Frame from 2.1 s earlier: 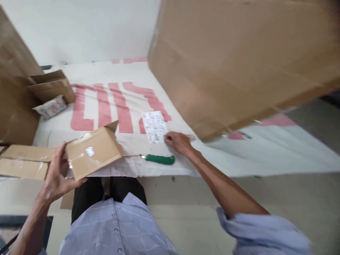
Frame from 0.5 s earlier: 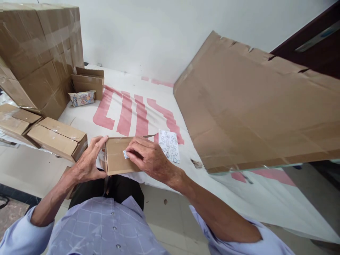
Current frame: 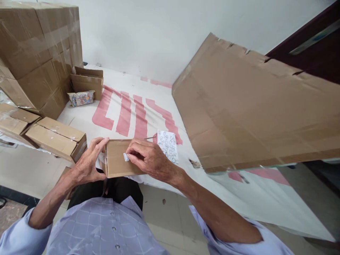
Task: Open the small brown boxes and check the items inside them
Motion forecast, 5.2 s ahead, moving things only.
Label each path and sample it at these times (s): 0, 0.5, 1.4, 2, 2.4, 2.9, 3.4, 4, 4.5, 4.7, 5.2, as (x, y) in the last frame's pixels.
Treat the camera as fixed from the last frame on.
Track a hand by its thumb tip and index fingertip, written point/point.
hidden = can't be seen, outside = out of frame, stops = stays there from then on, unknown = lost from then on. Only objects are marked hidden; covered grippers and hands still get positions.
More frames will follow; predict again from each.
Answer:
small brown cardboard box: (122, 158) (133, 165) (155, 160) (144, 156) (144, 157) (143, 158) (143, 158) (143, 158) (143, 157) (145, 157) (151, 154)
small white sticker: (126, 157) (126, 157) (126, 157) (126, 157) (126, 157) (126, 157) (126, 157) (151, 157) (152, 157) (155, 155) (214, 139)
left hand: (108, 173)/(109, 138) (116, 177)/(123, 142) (136, 171)/(145, 130) (133, 173)/(144, 136) (133, 175)/(145, 137) (133, 175)/(146, 138) (133, 176)/(146, 138) (132, 175)/(146, 139) (133, 174)/(145, 138) (132, 173)/(145, 137) (134, 167)/(144, 134)
right hand: (129, 152)/(130, 159) (134, 152)/(134, 158) (156, 163)/(150, 168) (160, 155)/(152, 155) (154, 153)/(147, 156) (154, 152)/(152, 158) (154, 153)/(153, 158) (155, 153)/(154, 159) (154, 152)/(153, 159) (159, 152)/(159, 161) (206, 139)/(206, 144)

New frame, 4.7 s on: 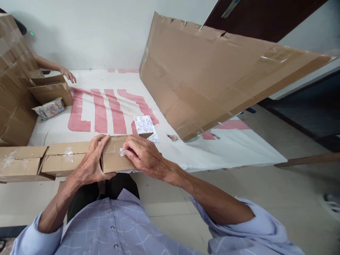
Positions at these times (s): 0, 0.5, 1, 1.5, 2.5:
small white sticker: (122, 152) (170, 118) hidden hidden hidden
left hand: (113, 174)/(112, 136) (112, 167)/(110, 134) (110, 160)/(111, 130) stops
right hand: (126, 147)/(127, 155) (163, 121)/(165, 125) (162, 127)/(163, 129) (162, 126)/(161, 127) (158, 128)/(156, 127)

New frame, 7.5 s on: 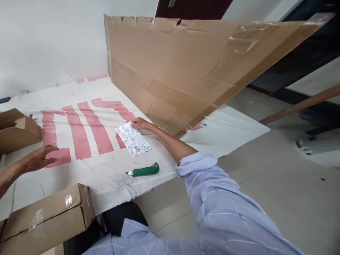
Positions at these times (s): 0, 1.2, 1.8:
white sheet covered in stickers: (133, 139) hidden (100, 148)
left hand: (61, 158)/(59, 152) (102, 132)/(107, 133) (86, 154)/(85, 157)

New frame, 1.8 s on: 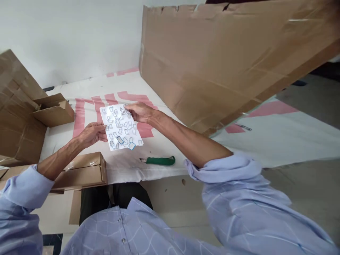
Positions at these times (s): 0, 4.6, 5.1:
left hand: (109, 128)/(108, 131) outside unknown

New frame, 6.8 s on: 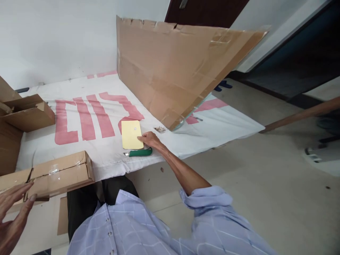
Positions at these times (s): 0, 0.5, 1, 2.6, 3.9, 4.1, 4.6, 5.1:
small brown cardboard box: (61, 175) (61, 175) (61, 175) (81, 175) (81, 173) (81, 169) (80, 169) (79, 174)
green utility knife: (139, 152) (139, 156) (155, 138) (163, 137) (125, 143) (124, 156) (127, 158) (127, 158)
right hand: (139, 138)/(142, 142) (144, 159)/(143, 156) (151, 140)/(150, 136) (161, 139)/(160, 136) (123, 147)/(122, 146) (125, 157)/(123, 155) (83, 151)/(80, 143) (67, 154)/(75, 155)

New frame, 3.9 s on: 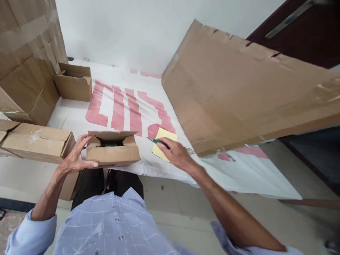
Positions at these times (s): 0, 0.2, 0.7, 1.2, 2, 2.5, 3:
small brown cardboard box: (113, 149) (112, 146) (110, 146) (110, 150) (103, 142) (109, 146) (109, 146)
green utility knife: (160, 142) (146, 153) (149, 157) stops
left hand: (98, 164)/(95, 138) (97, 164)/(93, 131) (100, 153)/(96, 138) (99, 153)/(95, 139) (97, 145)/(93, 134) (101, 151)/(94, 136) (100, 153)/(94, 137)
right hand: (157, 144)/(153, 144) (147, 154)/(145, 152) (120, 131)/(119, 123) (110, 126)/(115, 131) (182, 115)/(177, 117) (187, 150)/(186, 154) (187, 148)/(186, 149)

